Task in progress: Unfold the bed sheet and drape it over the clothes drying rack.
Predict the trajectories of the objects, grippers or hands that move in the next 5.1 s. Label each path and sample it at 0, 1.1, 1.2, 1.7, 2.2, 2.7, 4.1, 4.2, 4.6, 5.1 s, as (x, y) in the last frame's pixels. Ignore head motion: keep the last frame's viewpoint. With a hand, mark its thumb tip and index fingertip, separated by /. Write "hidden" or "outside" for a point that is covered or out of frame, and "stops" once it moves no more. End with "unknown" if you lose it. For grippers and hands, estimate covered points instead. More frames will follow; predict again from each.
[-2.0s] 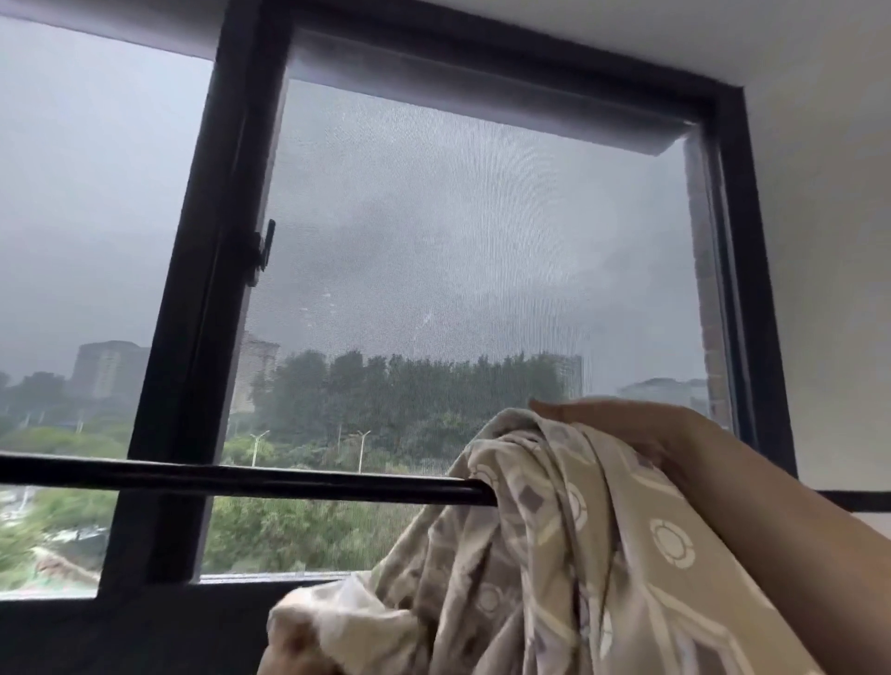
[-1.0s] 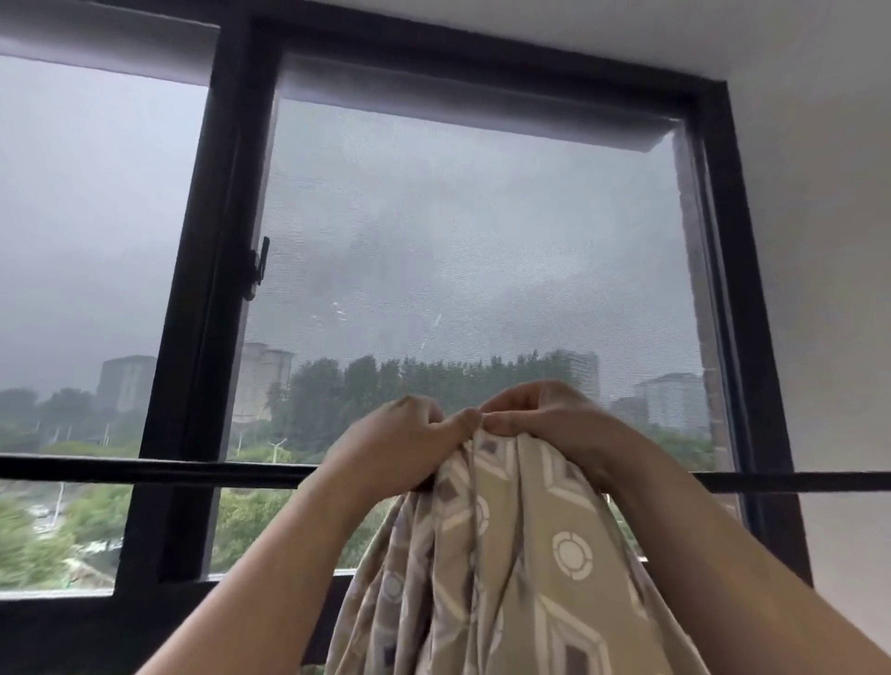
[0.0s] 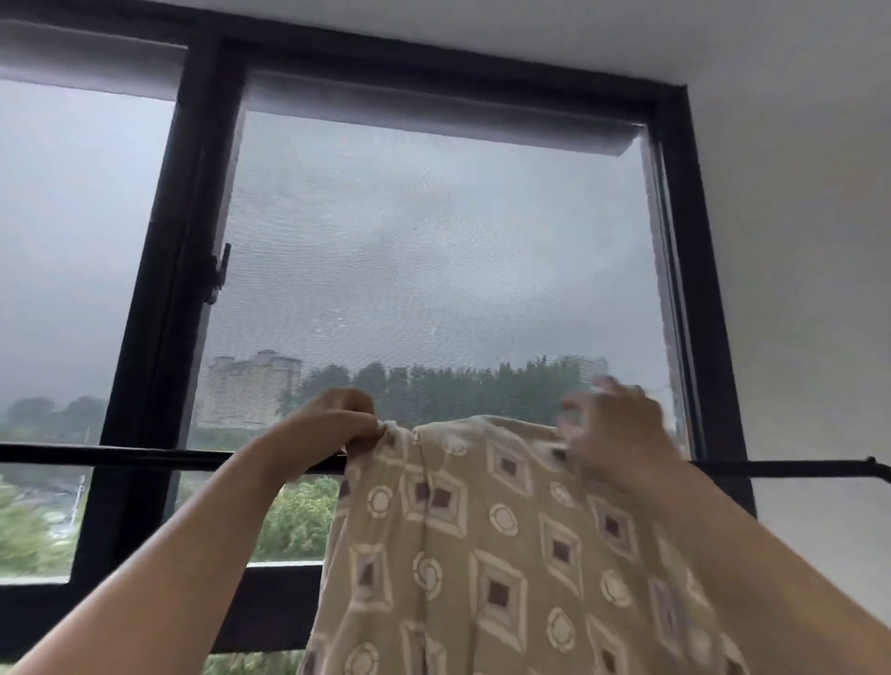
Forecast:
beige patterned bed sheet: (501, 557) (406, 554) (388, 560) (375, 579) (386, 588) (398, 550) (379, 537) (389, 542) (412, 553) (400, 583)
left hand: (380, 431)/(371, 433) (253, 367)/(253, 381) (258, 421)/(251, 429) (252, 468)/(245, 488) (315, 415)/(294, 456) (318, 430)/(305, 463) (295, 430)/(290, 461) (295, 437)/(286, 465) (303, 433)/(295, 455) (255, 557)/(222, 577)
right hand: (563, 420)/(562, 422) (468, 419)/(479, 451) (469, 417)/(480, 447) (436, 407)/(439, 417) (487, 582)/(489, 549) (577, 441)/(598, 449) (507, 503)/(474, 465) (523, 434)/(498, 419) (482, 433)/(494, 439) (429, 440)/(474, 485)

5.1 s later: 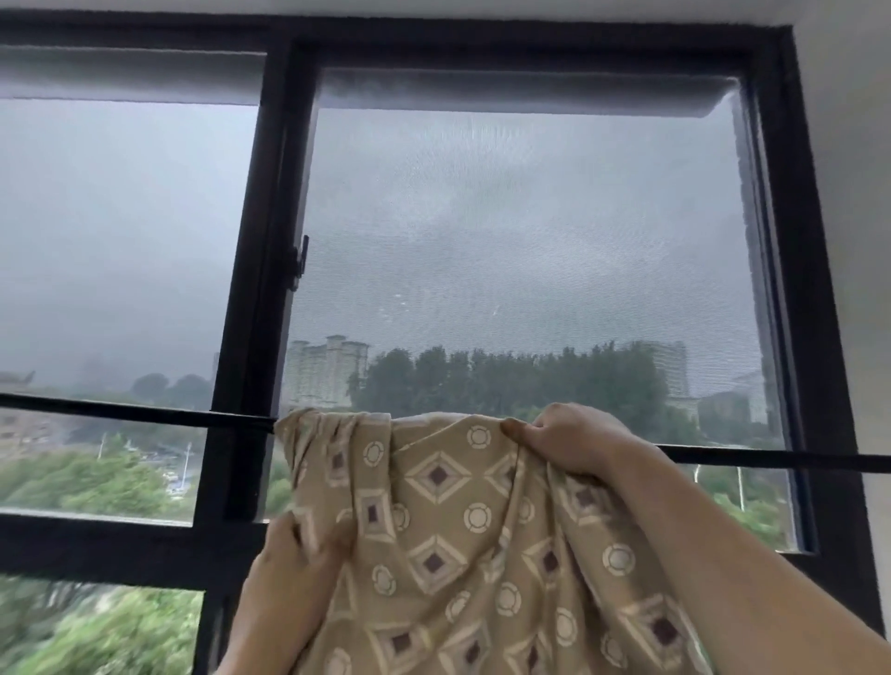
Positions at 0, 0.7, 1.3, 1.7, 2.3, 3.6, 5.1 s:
beige patterned bed sheet: (473, 550) (404, 521) (418, 558) (452, 588) (463, 585) (351, 568) (234, 591)
left hand: (345, 515)/(318, 530) (330, 394)/(326, 401) (352, 391)/(337, 415) (341, 401)/(339, 409) (289, 401)/(304, 407) (89, 406)/(93, 418) (14, 516)/(49, 534)
right hand: (499, 418)/(544, 464) (532, 413)/(539, 412) (631, 471)/(613, 454) (614, 419)/(634, 436) (695, 414)/(701, 432) (459, 415)/(504, 456) (306, 401)/(333, 422)

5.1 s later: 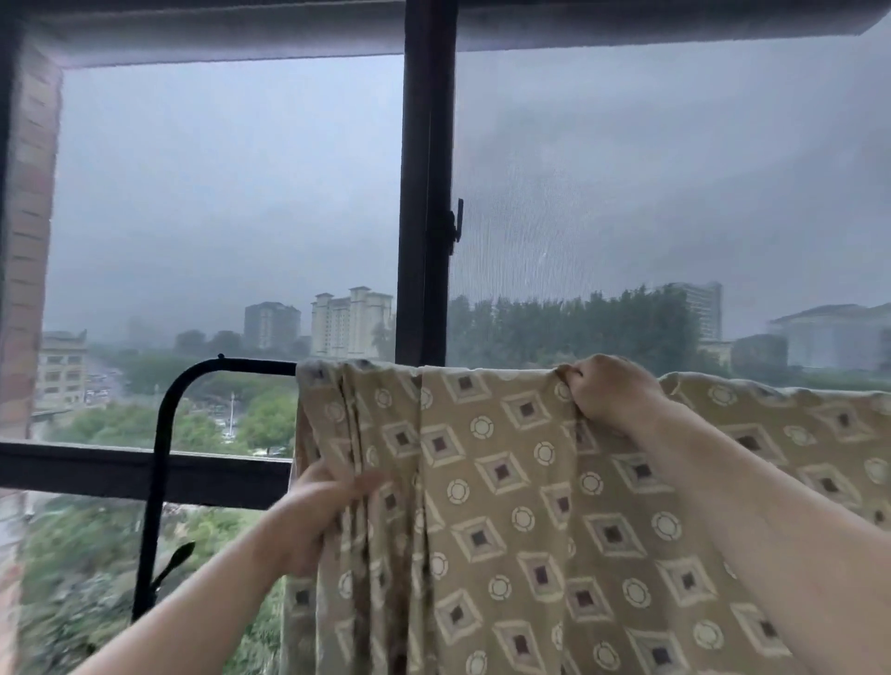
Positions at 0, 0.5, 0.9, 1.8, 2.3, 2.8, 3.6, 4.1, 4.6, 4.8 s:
beige patterned bed sheet: (557, 522) (455, 477) (390, 477) (402, 475) (441, 464) (393, 449) (419, 441) (456, 446) (402, 440) (390, 452)
left hand: (395, 464)/(389, 477) (355, 305)/(355, 332) (313, 345)/(307, 360) (389, 394)/(384, 365) (370, 403)/(388, 412) (305, 430)/(333, 429) (363, 377)/(353, 373) (406, 361)/(389, 364) (235, 319)/(249, 297) (189, 342)/(206, 329)
right hand: (558, 364)/(567, 382) (499, 347)/(537, 370) (359, 372)/(370, 375) (307, 360)/(353, 368) (421, 321)/(394, 342) (365, 323)/(383, 326) (362, 327)/(369, 329) (385, 328)/(400, 330) (397, 331)/(412, 348) (375, 337)/(387, 354)

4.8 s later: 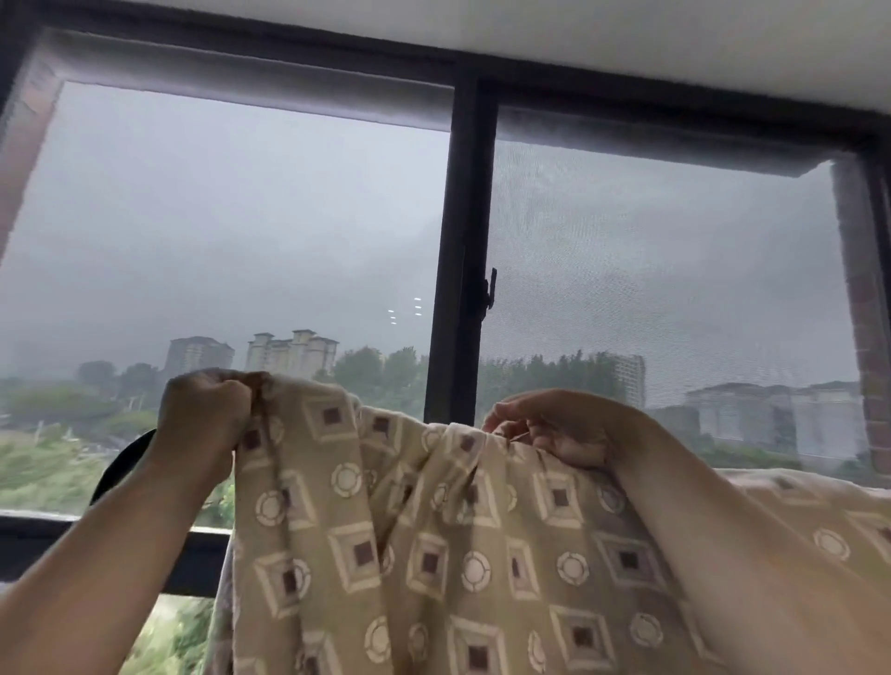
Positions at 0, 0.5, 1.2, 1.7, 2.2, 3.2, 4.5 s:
beige patterned bed sheet: (501, 550) (530, 575) (462, 594) (571, 561) (664, 528) (757, 556) (682, 544)
left hand: (251, 405)/(275, 391) (356, 513)/(328, 500) (266, 377)/(274, 385) (508, 393)/(509, 398) (468, 442)/(432, 454) (641, 482)/(669, 473) (469, 459)/(484, 484)
right hand: (489, 416)/(487, 433) (479, 468)/(475, 476) (479, 434)/(478, 453) (510, 409)/(493, 408) (644, 353)/(615, 376) (698, 477)/(666, 475) (699, 404)/(665, 396)

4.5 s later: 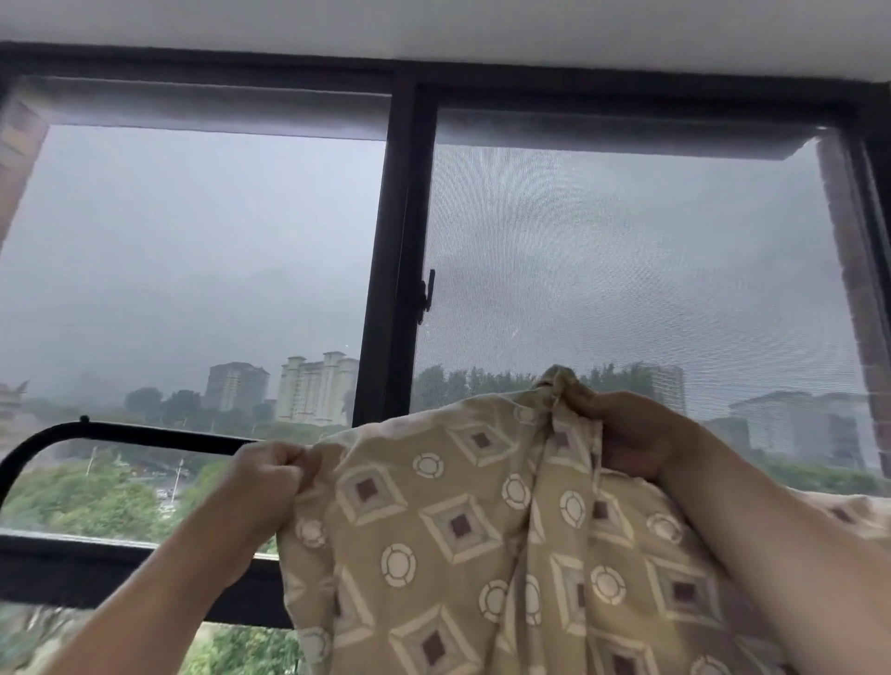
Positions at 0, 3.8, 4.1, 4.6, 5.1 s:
beige patterned bed sheet: (536, 550) (187, 543) (311, 550) (480, 544) (709, 566)
left hand: (319, 458)/(329, 485) (25, 448)/(40, 465) (169, 425)/(170, 404) (346, 460)/(313, 467) (603, 480)/(570, 484)
right hand: (558, 391)/(541, 386) (337, 429)/(354, 471) (356, 436)/(366, 456) (582, 469)/(602, 465) outside

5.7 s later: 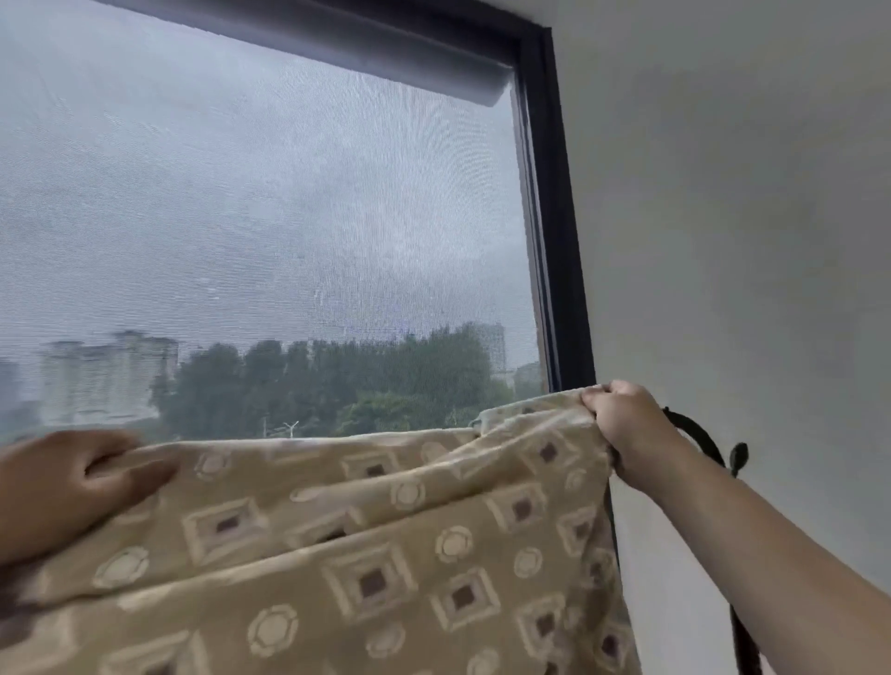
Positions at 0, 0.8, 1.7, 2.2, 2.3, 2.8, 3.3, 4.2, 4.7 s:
beige patterned bed sheet: (341, 557) (428, 521) (400, 510) (469, 523) (474, 533) (499, 532) (459, 583) (464, 565) (516, 552)
left hand: (145, 459)/(126, 477) (486, 546)/(441, 497) (540, 358)/(542, 363) (508, 405)/(477, 429) (499, 422)/(469, 459) (542, 398)/(478, 447) (417, 432)/(394, 429) (475, 437)/(474, 451) (547, 418)/(497, 463)
right hand: (581, 392)/(575, 400) (583, 380)/(584, 385) (561, 342)/(534, 379) (584, 396)/(583, 382) (602, 419)/(609, 409) (636, 373)/(645, 374) (595, 407)/(582, 404) (619, 426)/(604, 425) (688, 387)/(676, 400)

